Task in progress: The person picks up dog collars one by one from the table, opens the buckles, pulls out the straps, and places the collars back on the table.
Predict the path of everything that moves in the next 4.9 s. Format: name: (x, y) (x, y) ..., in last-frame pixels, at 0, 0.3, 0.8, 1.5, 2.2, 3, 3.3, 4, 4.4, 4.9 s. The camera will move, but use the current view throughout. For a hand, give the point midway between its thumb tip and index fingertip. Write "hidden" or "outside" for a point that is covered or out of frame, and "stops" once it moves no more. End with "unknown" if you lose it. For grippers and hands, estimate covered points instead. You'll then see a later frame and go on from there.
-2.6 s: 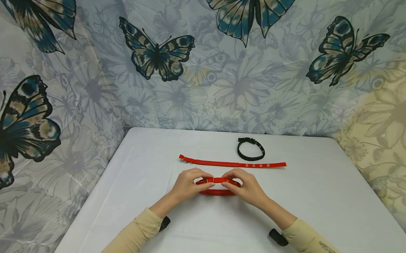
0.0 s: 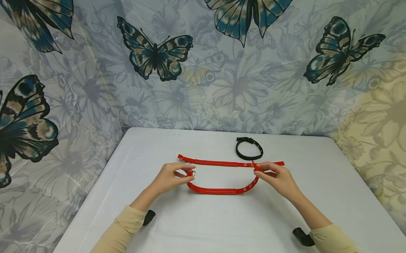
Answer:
red dog collar: (222, 191) (225, 181) (227, 178) (232, 179) stops
left hand: (199, 174) (194, 170) (190, 168) (185, 174) (184, 176) (209, 178) (226, 177) (242, 155) (242, 151) (243, 149)
right hand: (261, 171) (274, 168) (281, 170) (283, 183) (285, 184) (276, 180) (269, 175) (271, 156) stops

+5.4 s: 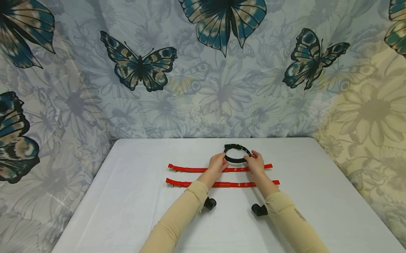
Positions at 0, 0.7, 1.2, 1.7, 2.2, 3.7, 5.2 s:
black dog collar: (237, 153) (233, 154) (222, 164) (216, 180) (212, 194) (212, 200) (212, 200)
left hand: (230, 154) (228, 160) (217, 175) (211, 192) (205, 205) (204, 206) (205, 202)
right hand: (255, 153) (251, 158) (238, 169) (230, 190) (226, 205) (231, 207) (231, 201)

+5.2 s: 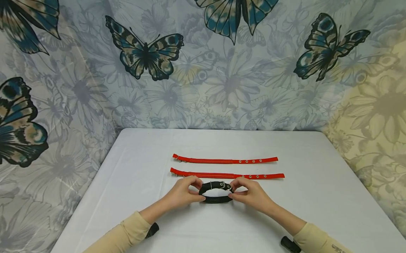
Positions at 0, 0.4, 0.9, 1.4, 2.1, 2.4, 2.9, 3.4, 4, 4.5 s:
left hand: (210, 194) (210, 194) (210, 194) (213, 190) (214, 192) (213, 192) (214, 193) (217, 191) stops
right hand: (236, 194) (236, 194) (234, 191) (233, 191) (232, 191) (230, 191) (229, 191) (229, 191) (226, 190) (224, 191)

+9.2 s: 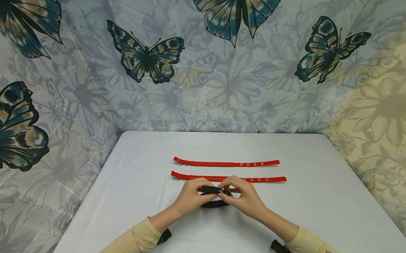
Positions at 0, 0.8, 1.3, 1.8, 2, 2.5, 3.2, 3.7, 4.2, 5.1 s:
left hand: (223, 194) (223, 194) (223, 194) (216, 191) (215, 191) (215, 194) stops

